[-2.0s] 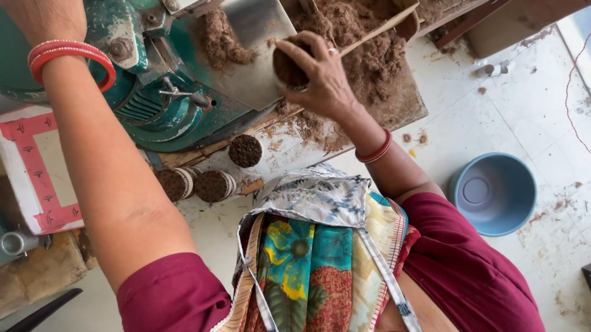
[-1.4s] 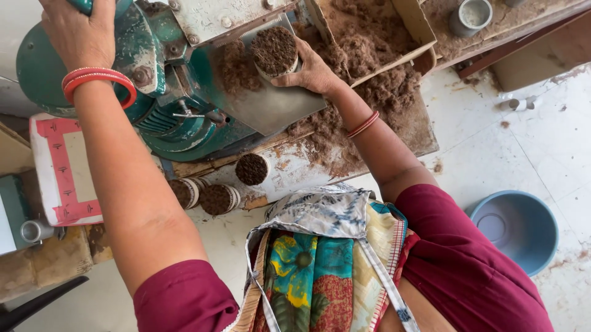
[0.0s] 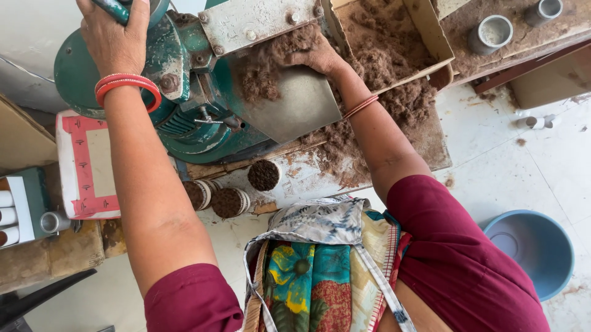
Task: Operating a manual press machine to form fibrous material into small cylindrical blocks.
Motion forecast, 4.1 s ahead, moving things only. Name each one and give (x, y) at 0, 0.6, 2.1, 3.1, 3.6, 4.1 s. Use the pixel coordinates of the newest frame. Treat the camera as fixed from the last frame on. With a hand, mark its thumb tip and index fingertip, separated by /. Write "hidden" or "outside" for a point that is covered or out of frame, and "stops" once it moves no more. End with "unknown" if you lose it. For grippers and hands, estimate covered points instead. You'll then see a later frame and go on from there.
cylindrical brown fibre block with white bands: (290, 46) (293, 64) (292, 67) (288, 48) (294, 63) (287, 53)
left hand: (142, 6)/outside (142, 6)/outside (143, 2)/outside (144, 5)/outside (145, 5)/outside (142, 7)/(119, 4)
right hand: (286, 62)/(301, 22) (297, 90)/(308, 51) (300, 96)/(302, 48) (284, 64)/(286, 35) (291, 95)/(301, 48) (285, 73)/(287, 41)

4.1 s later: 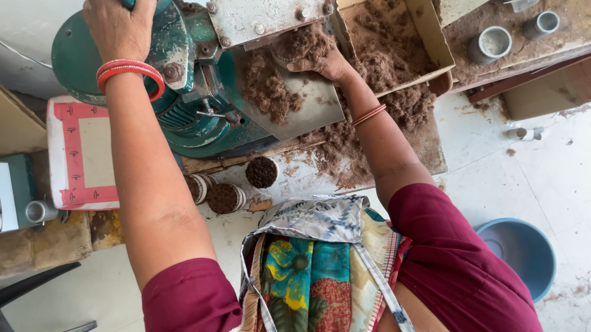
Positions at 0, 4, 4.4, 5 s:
right hand: (291, 68)/(294, 37) (299, 83)/(301, 64) (295, 65)/(295, 54) (294, 76)/(292, 53)

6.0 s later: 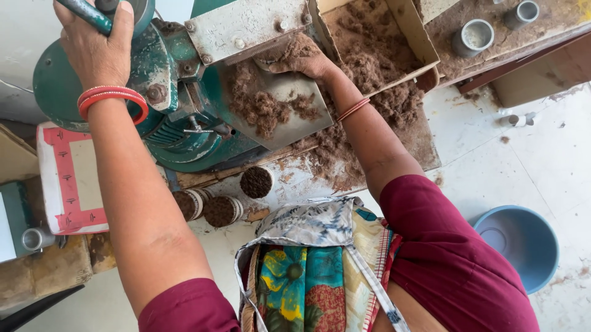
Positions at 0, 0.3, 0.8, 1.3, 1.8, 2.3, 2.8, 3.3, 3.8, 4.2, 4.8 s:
cylindrical brown fibre block with white bands: (274, 57) (276, 57) (282, 66) (276, 58) (274, 58) (293, 76) (282, 69) (273, 62) (278, 68) (276, 57) (276, 50)
left hand: (126, 16)/outside (124, 19)/outside (129, 11)/outside (129, 13)/(98, 6) (134, 13)/(97, 0) (133, 13)/(96, 1) (134, 13)/(101, 2) (123, 27)/(80, 4) (127, 18)/outside (133, 12)/outside (134, 13)/outside
right hand: (272, 72)/(269, 52) (272, 72)/(269, 50) (287, 96)/(286, 51) (278, 76)/(276, 59) (275, 73)/(272, 49) (350, 82)/(343, 54) (286, 97)/(298, 49) (278, 81)/(286, 36) (284, 98)/(295, 49) (280, 84)/(296, 35) (275, 65)/(282, 33)

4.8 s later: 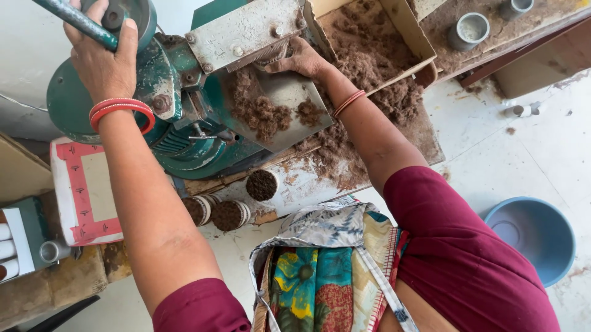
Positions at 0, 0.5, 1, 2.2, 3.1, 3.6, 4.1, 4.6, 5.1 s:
cylindrical brown fibre block with white bands: (270, 56) (275, 77) (269, 67) (271, 73) (266, 64) (274, 74) (268, 65) (266, 67) (272, 77)
left hand: (130, 30)/(106, 5) (123, 27)/(101, 16) (127, 34)/(106, 14) (118, 40)/(100, 35) (125, 34)/(87, 21) (120, 44)/(96, 41) (122, 40)/(95, 30) (124, 37)/(83, 24) (121, 42)/(103, 37)
right hand: (269, 70)/(274, 40) (288, 104)/(280, 54) (273, 87)/(279, 44) (275, 97)/(281, 52) (270, 78)/(277, 42) (278, 101)/(284, 52) (271, 81)/(282, 40) (270, 81)/(278, 44) (279, 102)/(285, 56)

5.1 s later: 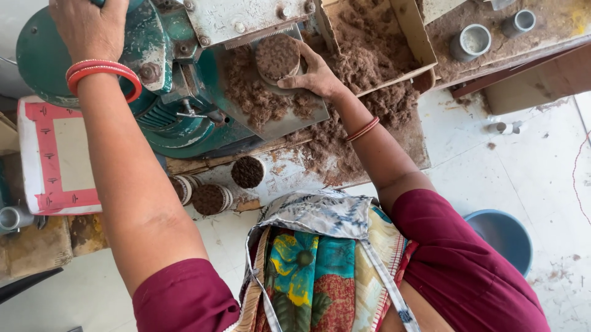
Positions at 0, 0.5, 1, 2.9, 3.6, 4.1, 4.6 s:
cylindrical brown fibre block with white bands: (277, 59) (273, 47) (273, 50) (276, 53) (272, 42) (279, 60) (273, 42)
right hand: (282, 86)/(293, 38) (276, 62)/(282, 24) (279, 71)/(288, 27) (279, 77)/(292, 31) (272, 54)/(276, 27) (283, 90)/(296, 38) (272, 55)/(293, 20)

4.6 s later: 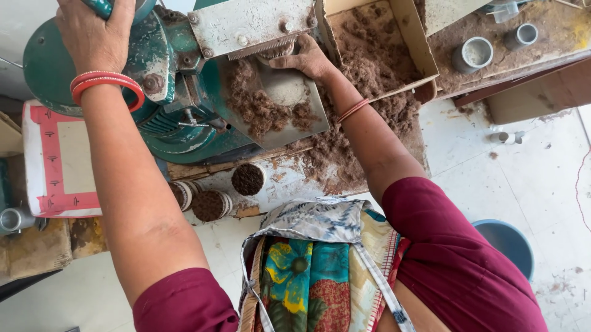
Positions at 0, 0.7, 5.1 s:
cylindrical brown fibre block with white bands: (276, 51) (285, 74) (195, 203)
cylindrical brown fibre block with white bands: (248, 179) (248, 179) (278, 119)
left hand: outside (125, 3)/outside (86, 3)/(78, 10)
right hand: (276, 63)/(296, 29) (295, 103)/(294, 54) (270, 149)/(254, 109)

